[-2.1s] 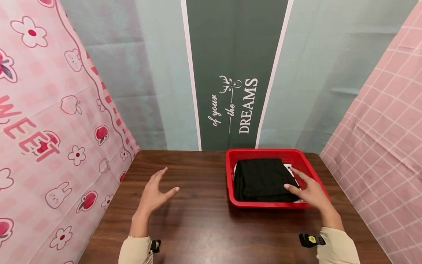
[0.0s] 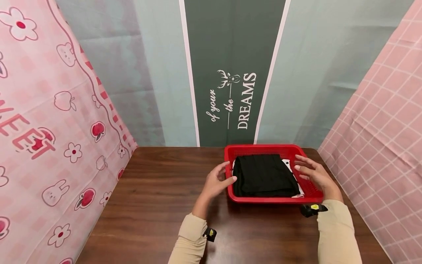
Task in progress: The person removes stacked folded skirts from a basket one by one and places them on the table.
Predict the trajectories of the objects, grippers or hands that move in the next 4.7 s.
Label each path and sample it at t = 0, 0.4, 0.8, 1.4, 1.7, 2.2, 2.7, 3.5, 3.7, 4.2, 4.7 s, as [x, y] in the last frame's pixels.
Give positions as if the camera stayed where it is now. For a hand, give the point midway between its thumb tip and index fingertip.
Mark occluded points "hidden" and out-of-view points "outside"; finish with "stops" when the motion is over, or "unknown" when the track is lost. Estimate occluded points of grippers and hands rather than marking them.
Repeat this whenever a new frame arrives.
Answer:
left hand: [236, 171] [246, 168] [254, 167] [256, 169] [258, 171] [262, 177] [257, 171] [261, 169] [260, 169] [259, 166] [254, 164]
right hand: [302, 162] [300, 162] [297, 161] [292, 166] [288, 168] [286, 164] [281, 168] [284, 165] [286, 164] [291, 159] [291, 158]

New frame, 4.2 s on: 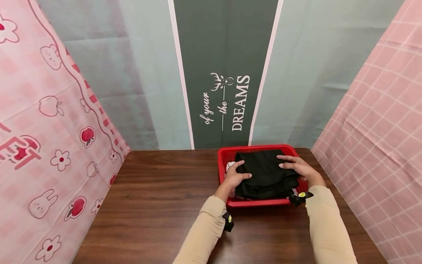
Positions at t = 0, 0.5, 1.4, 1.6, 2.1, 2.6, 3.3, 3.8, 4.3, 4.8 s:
folded black skirt: [264, 174] [262, 173] [256, 174] [249, 173] [234, 171] [218, 171] [199, 170] [189, 167] stops
left hand: [253, 169] [248, 166] [239, 167] [233, 165] [217, 165] [202, 167] [182, 166] [171, 164] stops
right hand: [285, 161] [285, 159] [285, 162] [279, 163] [261, 162] [244, 164] [223, 164] [212, 161] [209, 163] [206, 165]

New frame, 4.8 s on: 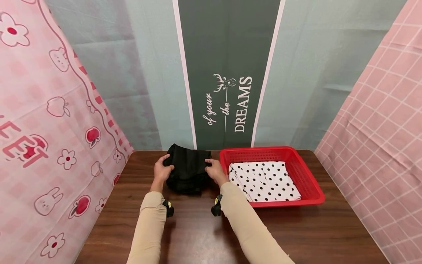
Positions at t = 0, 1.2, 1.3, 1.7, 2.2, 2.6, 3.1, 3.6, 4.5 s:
left hand: [174, 162] [169, 169] [169, 169] [169, 170] [171, 172] [187, 177] [203, 176] [219, 174] [244, 174]
right hand: [209, 166] [205, 173] [206, 173] [204, 168] [207, 167] [222, 172] [237, 173] [249, 174] [272, 173]

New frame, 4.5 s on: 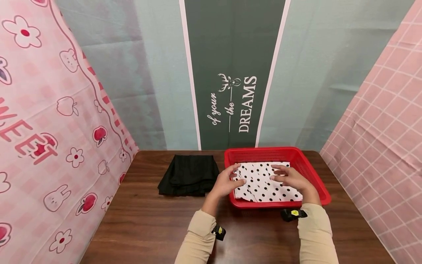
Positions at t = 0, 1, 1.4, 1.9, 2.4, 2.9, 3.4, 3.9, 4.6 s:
left hand: [248, 173] [259, 173] [257, 175] [256, 176] [260, 181] [257, 175] [261, 176] [256, 173] [255, 177]
right hand: [277, 173] [295, 170] [295, 172] [294, 171] [292, 173] [292, 170] stops

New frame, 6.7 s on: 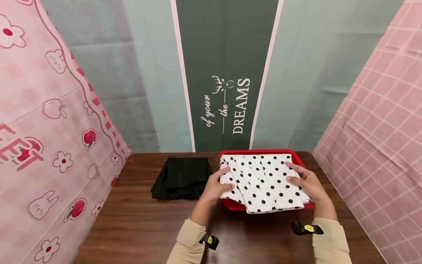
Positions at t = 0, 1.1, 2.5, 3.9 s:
folded white polka-dot skirt: [263, 182] [232, 193] [188, 214] [180, 218]
left hand: [237, 179] [205, 188] [164, 211] [155, 213]
right hand: [292, 172] [262, 184] [214, 206] [206, 212]

